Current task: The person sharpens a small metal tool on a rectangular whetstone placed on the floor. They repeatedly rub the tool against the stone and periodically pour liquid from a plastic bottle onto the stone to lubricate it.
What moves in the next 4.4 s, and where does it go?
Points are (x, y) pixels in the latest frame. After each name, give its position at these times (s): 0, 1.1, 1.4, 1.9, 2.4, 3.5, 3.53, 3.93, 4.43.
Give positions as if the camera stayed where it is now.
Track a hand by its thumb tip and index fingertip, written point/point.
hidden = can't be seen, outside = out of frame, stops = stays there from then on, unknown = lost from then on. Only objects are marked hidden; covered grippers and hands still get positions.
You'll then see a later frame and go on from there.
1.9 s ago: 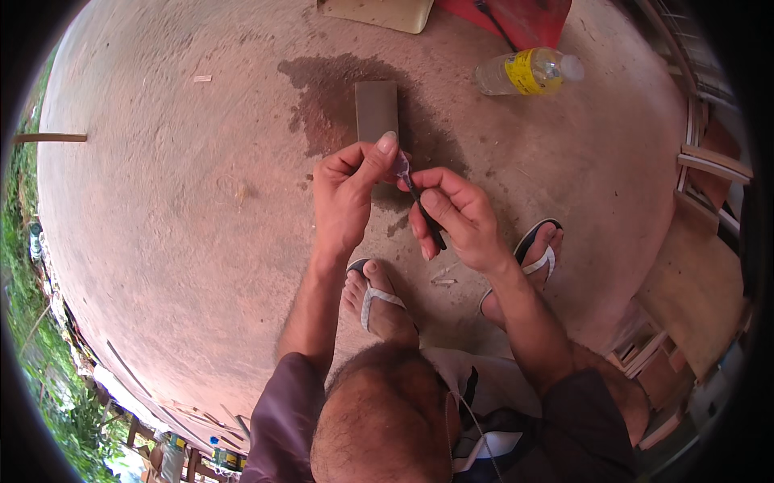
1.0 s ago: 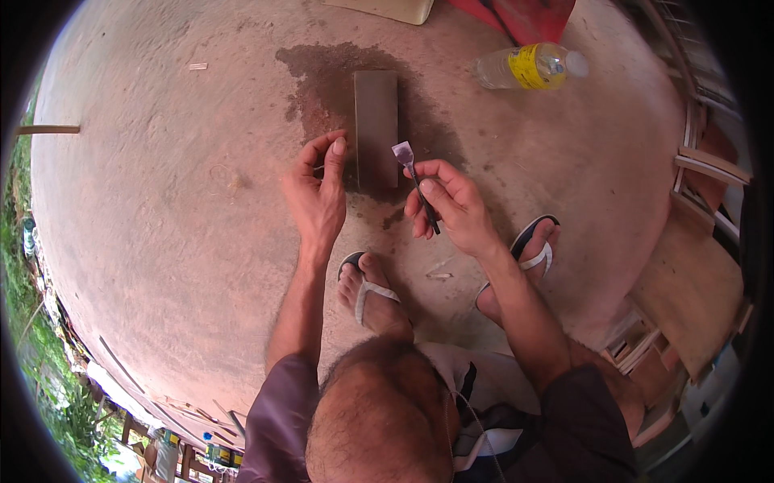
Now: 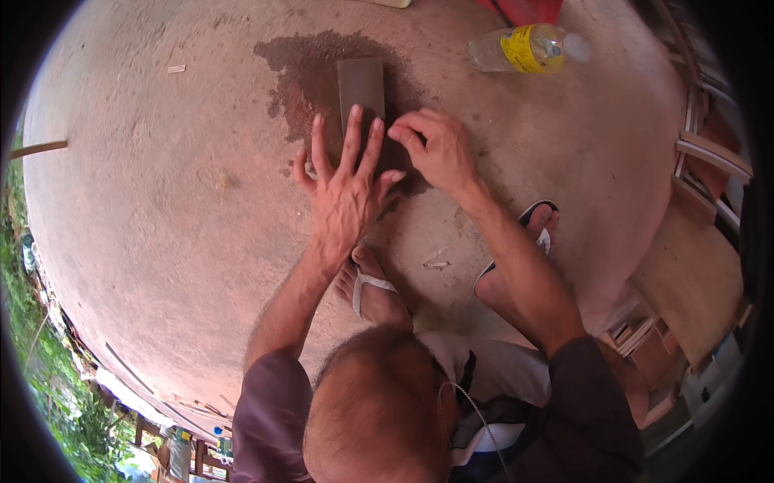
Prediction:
small metal chisel with dark shank: hidden hidden hidden (381, 173) hidden (400, 158) (400, 159) (407, 165) (410, 178)
left hand: (398, 178)/(378, 132) (403, 179)/(374, 127) (406, 177)/(373, 124) (401, 202)/(369, 150) unknown
right hand: (392, 134)/(398, 134) (388, 127)/(395, 130) (386, 117)/(393, 121) (382, 151)/(392, 156) (389, 120)/(395, 124) (401, 159)/(394, 161) (402, 161)/(395, 163) (412, 171)/(411, 167) (414, 179)/(413, 176)

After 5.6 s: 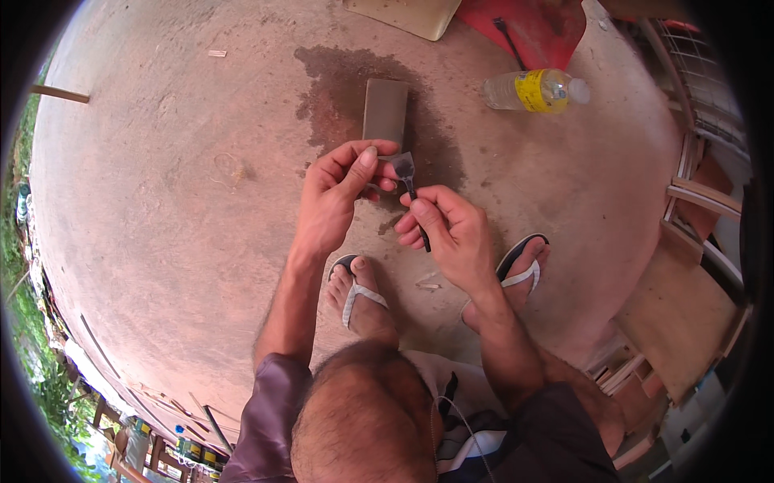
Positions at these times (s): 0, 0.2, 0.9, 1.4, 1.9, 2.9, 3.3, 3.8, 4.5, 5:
small metal chisel with dark shank: (414, 198) (411, 200) (389, 190) (368, 195) (374, 173) (335, 92) (383, 164) (376, 167) (395, 180) (412, 181)
clear plastic bottle with yellow label: (535, 92) (535, 92) (535, 90) (459, 243) (443, 272) (455, 252) (471, 257) (483, 193) (535, 106) (535, 106)
left hand: (372, 148)/(391, 148) (384, 158)/(393, 144) (385, 170)/(385, 153) (374, 171)/(374, 166) (383, 171)/(368, 162) (392, 109)/(332, 86) (397, 152)/(392, 140) (377, 152)/(376, 140) (376, 134)/(386, 145) (403, 162)/(393, 153)
right hand: (415, 200)/(405, 204) (414, 198)/(397, 206) (520, 88)/(577, 87) (445, 230)/(456, 211) (425, 255)/(439, 246) (435, 236)/(450, 222) (448, 257)/(460, 235) (472, 199)/(494, 160) (436, 180)/(453, 170) (417, 187)/(416, 192)

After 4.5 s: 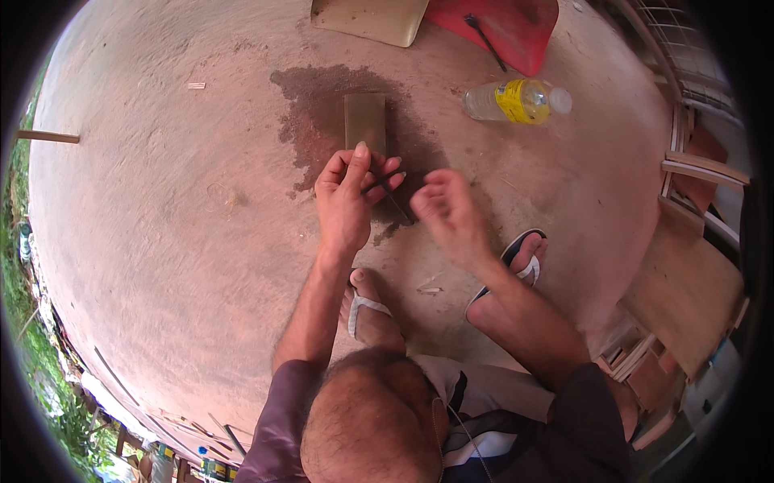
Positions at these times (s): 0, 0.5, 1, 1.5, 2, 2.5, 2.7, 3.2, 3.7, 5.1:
small metal chisel with dark shank: (387, 191) (404, 191) (402, 196) (407, 198) (408, 182) (394, 176) (394, 194) (399, 208) hidden hidden
rectangular gray-brown whetstone: (366, 141) (366, 141) (366, 141) (366, 141) (368, 145) (378, 131) stops
left hand: (363, 147)/(375, 157) (392, 173)/(382, 164) (389, 182)/(367, 151) (349, 155)/(317, 133) (378, 200)/(349, 174) (371, 192)/(379, 155) (381, 220)/(385, 176) (385, 231)/(391, 179) (381, 212)/(384, 140) (391, 244)/(382, 153)
right hand: (428, 186)/(445, 175) (410, 196)/(409, 200) (409, 203)/(409, 204) (410, 200)/(411, 204) (410, 187)/(411, 181) (391, 192)/(386, 165) (392, 216)/(388, 187) (396, 213)/(393, 188) (388, 182)/(384, 156) (391, 184)/(383, 160)

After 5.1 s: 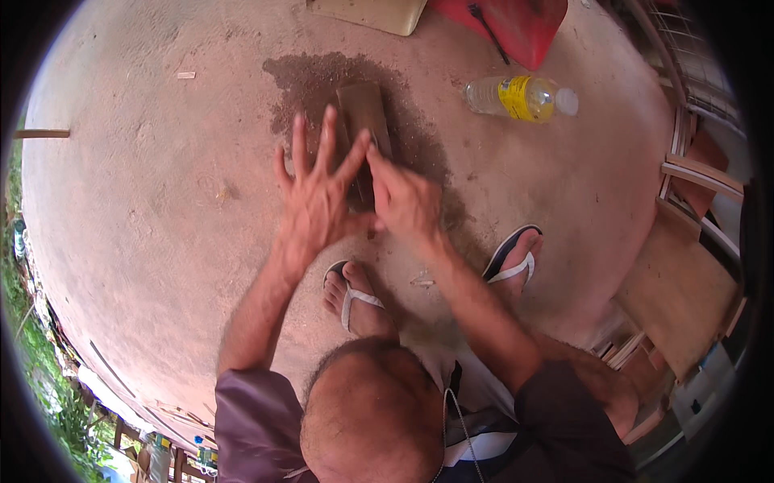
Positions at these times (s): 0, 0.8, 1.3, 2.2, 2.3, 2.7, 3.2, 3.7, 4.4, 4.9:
small metal chisel with dark shank: hidden hidden (385, 199) (370, 133) (369, 125) (366, 118) (362, 109) (363, 108) (363, 107) hidden
left hand: (381, 238)/(373, 144) (371, 231)/(372, 141) (379, 261)/(378, 165) (373, 256)/(380, 162) (363, 207)/(366, 110) (364, 221)/(369, 126) (365, 204)/(364, 104) (367, 227)/(369, 135) (361, 195)/(361, 100) (363, 219)/(367, 128)
right hand: (381, 176)/(374, 152) (375, 173)/(372, 145) (384, 202)/(379, 180) (385, 198)/(379, 176) (371, 155)/(366, 132) (373, 159)/(367, 132) (369, 142)/(362, 113) (373, 183)/(371, 152) (364, 136)/(361, 114) (371, 171)/(368, 147)

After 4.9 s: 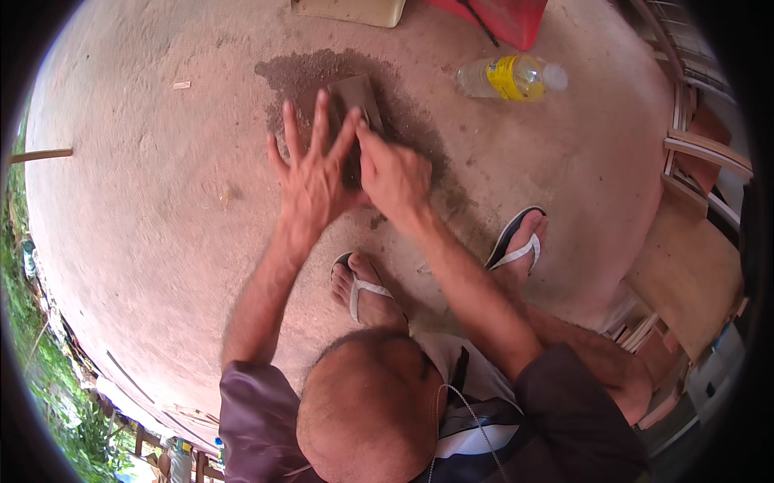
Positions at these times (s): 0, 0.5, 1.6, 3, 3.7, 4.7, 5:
small metal chisel with dark shank: hidden hidden (357, 114) (365, 186) (357, 202) (362, 187) (349, 193)
clear plastic bottle with yellow label: (508, 77) (508, 77) (508, 77) (508, 77) (464, 244) (452, 263) (455, 265)
left hand: (364, 210)/(360, 120) (377, 242)/(374, 153) (359, 200)/(353, 113) (365, 170)/(367, 150) (361, 171)/(358, 156) (362, 137)/(372, 162) (342, 148)/(362, 171)
right hand: (367, 161)/(363, 139) (381, 188)/(373, 166) (365, 154)/(358, 132) (487, 119)/(524, 112) (437, 232)/(438, 207) (421, 255)/(433, 227) (425, 269)/(434, 225)

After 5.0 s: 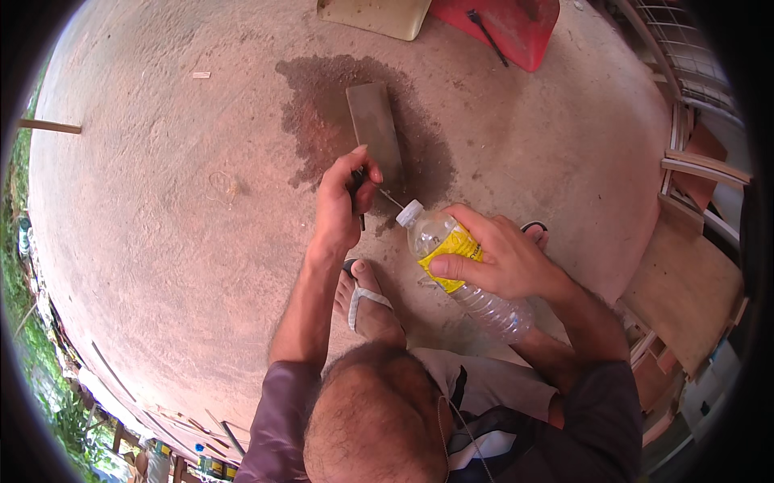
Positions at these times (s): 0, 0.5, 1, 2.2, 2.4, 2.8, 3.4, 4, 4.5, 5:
small metal chisel with dark shank: (358, 196) (362, 201) (355, 182) (369, 184) (373, 185) (378, 191) (372, 195) (369, 218) (361, 221) (361, 220)
clear plastic bottle with yellow label: (461, 266) (464, 273) (473, 265) (486, 179) (495, 130) (484, 156) stops
left hand: (355, 151)/(373, 176) (366, 175)/(395, 173) (366, 161)/(400, 140) (368, 192)/(385, 143) (376, 190)/(389, 137) (321, 144)/(387, 124) (250, 155)/(359, 121) (328, 157)/(331, 149) (324, 159)/(327, 150) (314, 158)/(318, 145)
right hand: (432, 268)/(440, 230) (435, 286)/(445, 229) (444, 282)/(454, 222) (466, 193)/(500, 135) (481, 144)/(524, 107) (481, 185)/(505, 152) (378, 217)/(379, 176) (387, 228)/(372, 251) (383, 224)/(362, 257) (384, 223)/(360, 252)

